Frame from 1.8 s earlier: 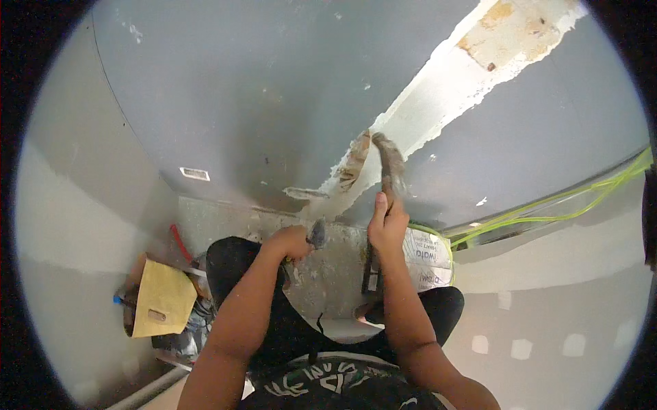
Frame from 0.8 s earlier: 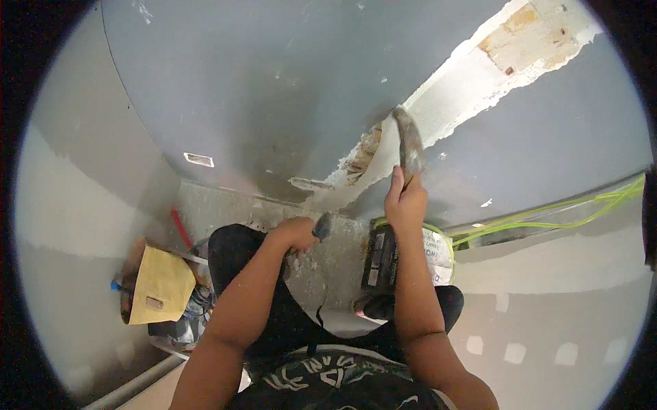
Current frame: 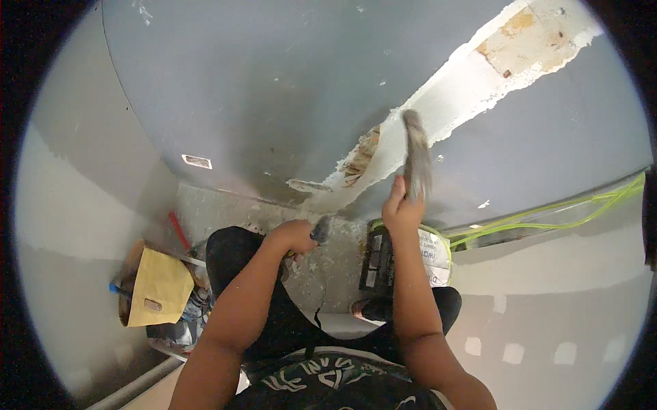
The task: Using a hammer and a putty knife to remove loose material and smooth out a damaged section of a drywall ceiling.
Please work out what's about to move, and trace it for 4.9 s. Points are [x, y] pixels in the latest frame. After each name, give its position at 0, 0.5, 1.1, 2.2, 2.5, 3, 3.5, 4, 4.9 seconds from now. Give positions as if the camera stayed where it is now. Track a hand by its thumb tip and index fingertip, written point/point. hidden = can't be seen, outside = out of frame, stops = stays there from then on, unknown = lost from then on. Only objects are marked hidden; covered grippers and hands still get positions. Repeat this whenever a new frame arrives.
claw hammer with wooden handle: [415, 172] [414, 161] [418, 170] [407, 179] [402, 173] [401, 171] [442, 186] [424, 164] [432, 184]
right hand: [395, 179]/[400, 179] [408, 177]/[410, 180] [409, 184]/[416, 188] [399, 192]/[401, 184] [397, 184]/[399, 182] [400, 183]/[396, 191] [420, 187]/[418, 192] [400, 175]/[403, 175] [401, 180]/[399, 179]

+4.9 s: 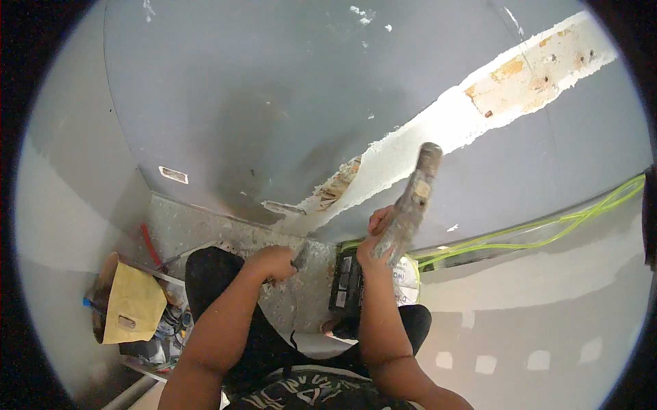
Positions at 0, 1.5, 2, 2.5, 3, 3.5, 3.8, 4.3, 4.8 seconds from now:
claw hammer with wooden handle: [408, 213] [422, 222] [416, 209] [434, 217] [423, 207] [410, 200] [393, 186] [413, 201] [433, 207]
right hand: [379, 209]/[376, 207] [403, 217]/[383, 209] [404, 214]/[384, 206] [414, 219]/[390, 206] [402, 210]/[378, 208] [410, 205]/[380, 204] [395, 189]/[372, 199] [408, 203]/[380, 204] [406, 209]/[391, 199]

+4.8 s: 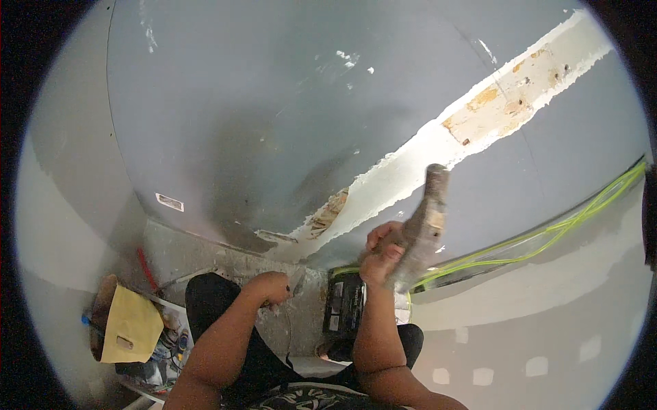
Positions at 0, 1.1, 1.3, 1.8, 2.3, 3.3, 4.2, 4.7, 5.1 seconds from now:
claw hammer with wooden handle: [416, 232] [380, 206] [412, 221] [418, 221] [408, 196] [470, 178] [439, 185] [442, 201] [443, 193]
right hand: [390, 235]/[377, 226] [375, 207]/[362, 220] [389, 214]/[373, 215] [393, 221]/[378, 214] [382, 199]/[383, 198] [466, 194]/[465, 179] [447, 188]/[453, 180] [436, 208]/[445, 193] [437, 199]/[445, 193]

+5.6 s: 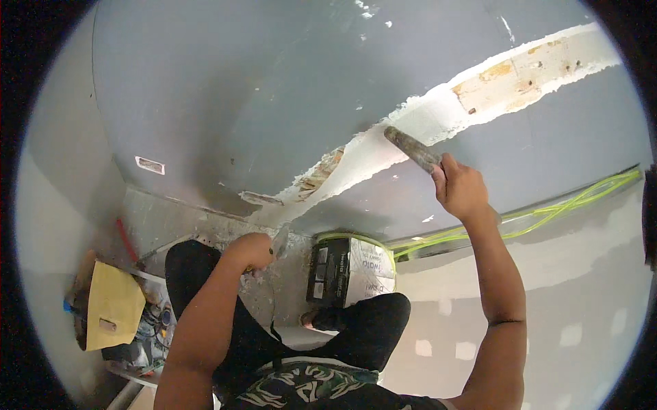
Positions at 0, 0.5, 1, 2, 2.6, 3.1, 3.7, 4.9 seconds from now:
claw hammer with wooden handle: [426, 160] [473, 135] [495, 137] [514, 127] [491, 131] [494, 122] [519, 134] [487, 119]
right hand: [444, 164]/[445, 157] [475, 142]/[475, 140] [473, 146]/[477, 138] [498, 133]/[495, 125] [483, 141]/[486, 138] [487, 135]/[487, 131] [499, 141]/[491, 139] [474, 135]/[475, 142]

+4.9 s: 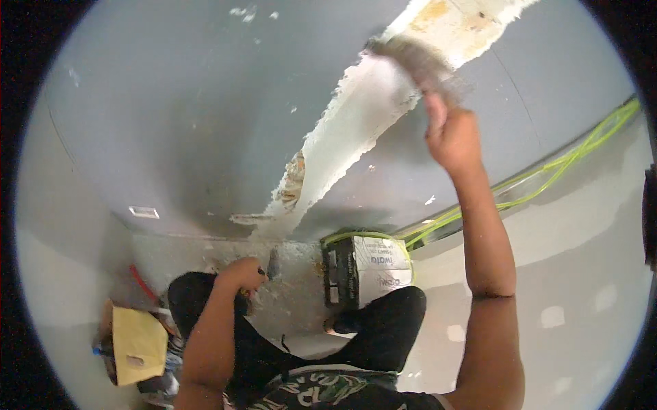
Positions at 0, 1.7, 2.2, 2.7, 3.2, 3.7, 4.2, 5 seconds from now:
claw hammer with wooden handle: [431, 82] hidden [321, 303] stops
putty knife with black and yellow handle: [268, 270] [267, 255] [281, 251] [359, 193] [334, 182] [260, 182] [331, 194] [238, 177]
left hand: [264, 278]/[257, 280] [270, 265]/[259, 262] [287, 255]/[286, 255] [208, 289]/[199, 274] [203, 289]/[197, 277] [205, 288]/[201, 276] stops
right hand: [428, 105]/[436, 112] [294, 292]/[295, 280] [295, 278]/[286, 272] [368, 215]/[372, 194] [343, 201]/[344, 180] [278, 206]/[277, 180] [336, 208]/[341, 205] [252, 193]/[262, 190]

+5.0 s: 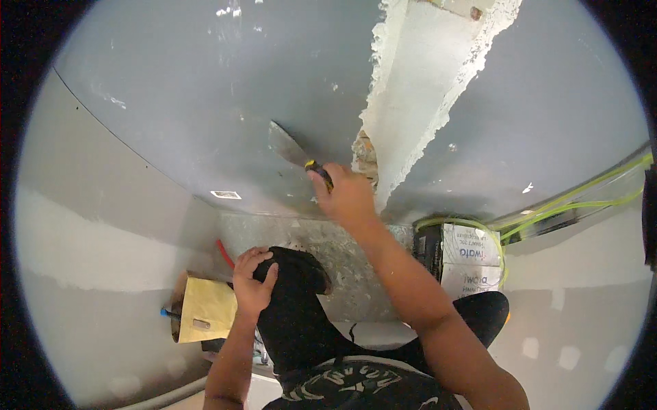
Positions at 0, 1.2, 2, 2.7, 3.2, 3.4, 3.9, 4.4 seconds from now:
putty knife with black and yellow handle: [304, 159] [408, 163] [331, 144] [413, 161] [393, 140] [451, 152] [432, 140] [399, 128]
left hand: [274, 266]/[269, 253] [273, 266]/[267, 254] [273, 267]/[267, 255] [261, 270]/[256, 260] [262, 270]/[260, 258] stops
right hand: [319, 175]/[332, 172] [409, 180]/[415, 178] [345, 156]/[364, 159] [468, 153]/[470, 154] [422, 126]/[441, 132] [497, 169]/[490, 164] [473, 142]/[479, 143] [452, 120]/[463, 127]

